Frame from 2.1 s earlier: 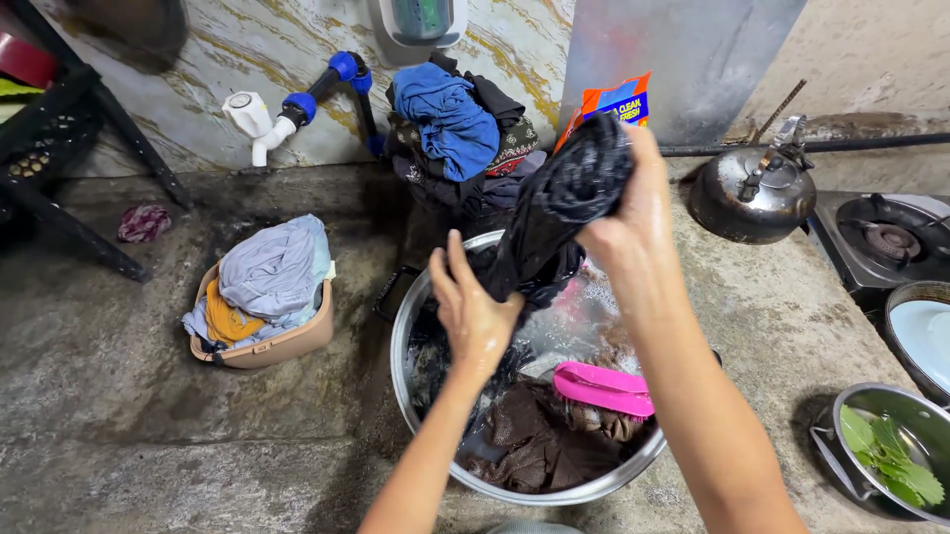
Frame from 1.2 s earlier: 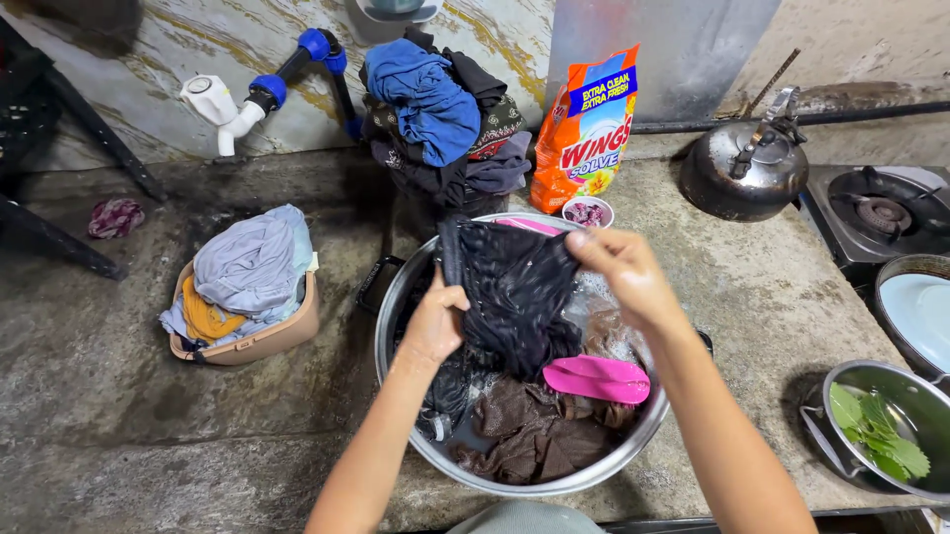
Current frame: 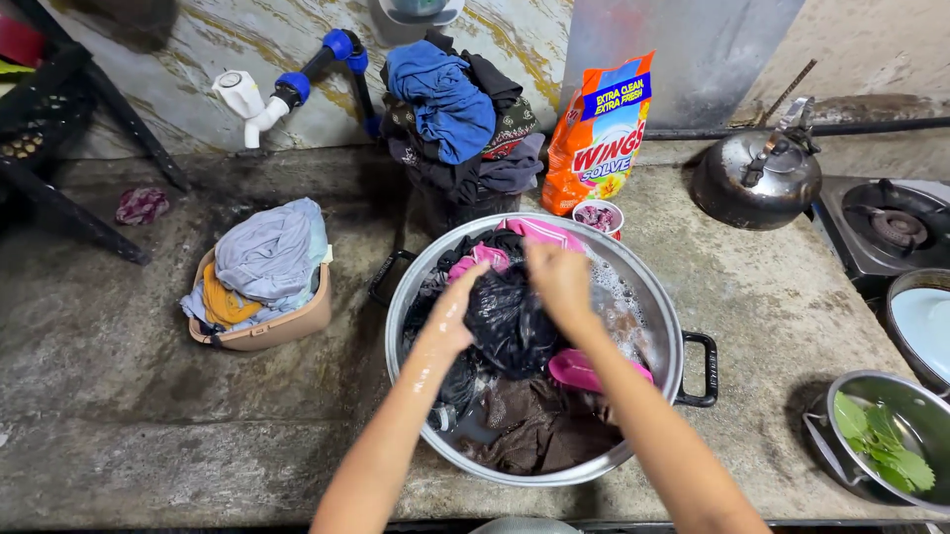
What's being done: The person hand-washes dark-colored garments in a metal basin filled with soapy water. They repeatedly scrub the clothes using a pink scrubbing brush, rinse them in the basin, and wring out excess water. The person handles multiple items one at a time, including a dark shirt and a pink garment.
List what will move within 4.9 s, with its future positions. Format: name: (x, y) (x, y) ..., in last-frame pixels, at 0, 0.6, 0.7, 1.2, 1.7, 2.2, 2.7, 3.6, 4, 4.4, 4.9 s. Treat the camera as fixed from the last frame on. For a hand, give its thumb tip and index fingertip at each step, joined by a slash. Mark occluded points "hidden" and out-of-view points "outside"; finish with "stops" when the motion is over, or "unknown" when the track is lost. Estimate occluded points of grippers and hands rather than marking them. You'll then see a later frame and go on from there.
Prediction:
wet black shirt: (512, 319) (524, 319) (518, 312) (538, 281) (522, 308) (513, 305) (502, 303) (531, 262) (504, 287) (551, 251) (529, 290)
left hand: (489, 271)/(501, 266) (506, 293)/(510, 269) (487, 290)/(499, 269) (467, 239)/(460, 243) (459, 259)/(453, 255) (535, 332)/(536, 325) (573, 335)/(561, 301) (389, 149)/(433, 160) (486, 185)/(504, 181) (398, 279)/(413, 246) (492, 346)/(489, 334)
right hand: (533, 245)/(541, 270) (538, 281)/(520, 277) (540, 280)/(532, 268) (653, 186)/(646, 193) (622, 250)/(629, 250) (585, 291)/(601, 289) (587, 236)/(584, 249) (638, 224)/(638, 227) (528, 226)/(526, 213) (695, 138)/(682, 143) (567, 332)/(562, 315)

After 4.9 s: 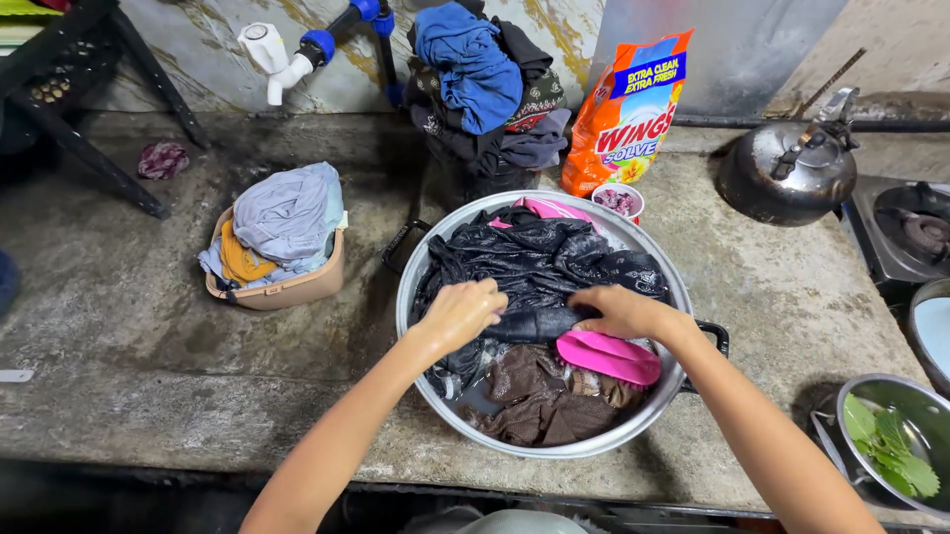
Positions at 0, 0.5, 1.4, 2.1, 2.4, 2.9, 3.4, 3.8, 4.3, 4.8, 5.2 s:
wet black shirt: (542, 274) (543, 280) (566, 286) (538, 289) (536, 285) (541, 277) (531, 278) (552, 286) (530, 295) (514, 283) (513, 308)
pink scrubbing brush: (609, 356) (609, 356) (609, 356) (609, 356) (609, 356) (609, 356) (609, 356) (609, 356) (601, 373) (598, 264) (579, 255)
left hand: (500, 327)/(498, 315) (541, 335)/(545, 317) (558, 314)/(557, 292) (513, 370)/(531, 325) (519, 386)/(531, 344) (563, 327)/(564, 299) (515, 356)/(514, 312) (525, 315)/(532, 284) (476, 294)/(455, 282) (458, 272)/(448, 275) (442, 273)/(459, 287)
right hand: (577, 319)/(573, 302) (590, 331)/(586, 319) (589, 324)/(575, 308) (588, 317)/(596, 309) (577, 334)/(574, 322) (621, 272)/(624, 275) (568, 310)/(566, 293) (617, 221)/(615, 226) (587, 395)/(575, 341) (580, 264)/(609, 242) (558, 267)/(580, 253)

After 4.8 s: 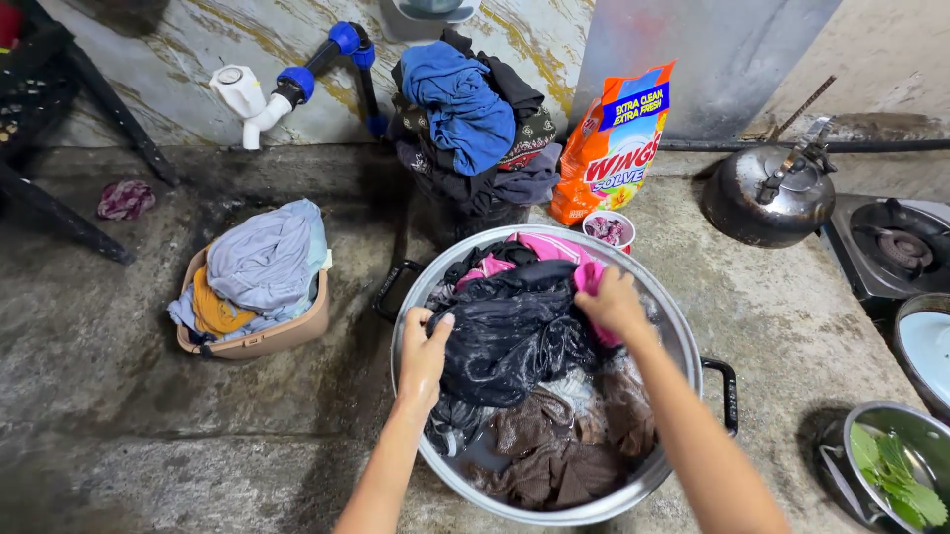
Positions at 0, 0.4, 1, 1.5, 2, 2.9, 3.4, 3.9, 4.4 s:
wet black shirt: (512, 329) (511, 353) (547, 330) (543, 330) (515, 346) (527, 360) (498, 356) (493, 366) (531, 339)
pink scrubbing brush: (597, 301) (580, 297) (469, 326) (449, 356) (582, 351) (622, 366) (554, 306) (594, 318) (685, 355)
left hand: (451, 320)/(440, 322) (433, 319)/(452, 332) (421, 328)/(436, 335) (416, 337)/(432, 339) (478, 315)/(465, 307) (463, 320)/(470, 328) (391, 326)/(411, 342) (390, 320)/(405, 328) (447, 334)/(437, 311)
right hand: (577, 300)/(606, 275) (558, 310)/(579, 292) (475, 337)/(487, 297) (461, 352)/(467, 310) (576, 367)/(590, 334) (594, 358)/(613, 328) (530, 319)/(548, 284) (571, 317)/(588, 292) (666, 344)/(672, 313)

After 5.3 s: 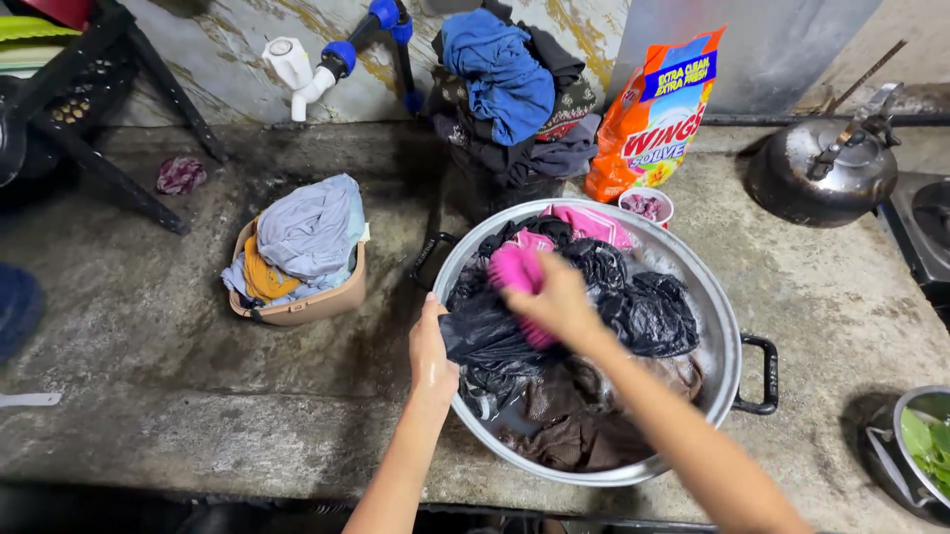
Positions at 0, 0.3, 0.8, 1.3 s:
wet black shirt: (512, 329) (532, 317) (547, 321) (585, 331)
pink scrubbing brush: (524, 292) (600, 274) (675, 331) (798, 370)
left hand: (426, 300)/(441, 316) (424, 290)/(439, 313) (630, 375)/(620, 360) (627, 265)/(661, 302)
right hand: (508, 301)/(520, 267) (585, 283)/(604, 258) (696, 295)/(645, 304) (836, 343)/(740, 315)

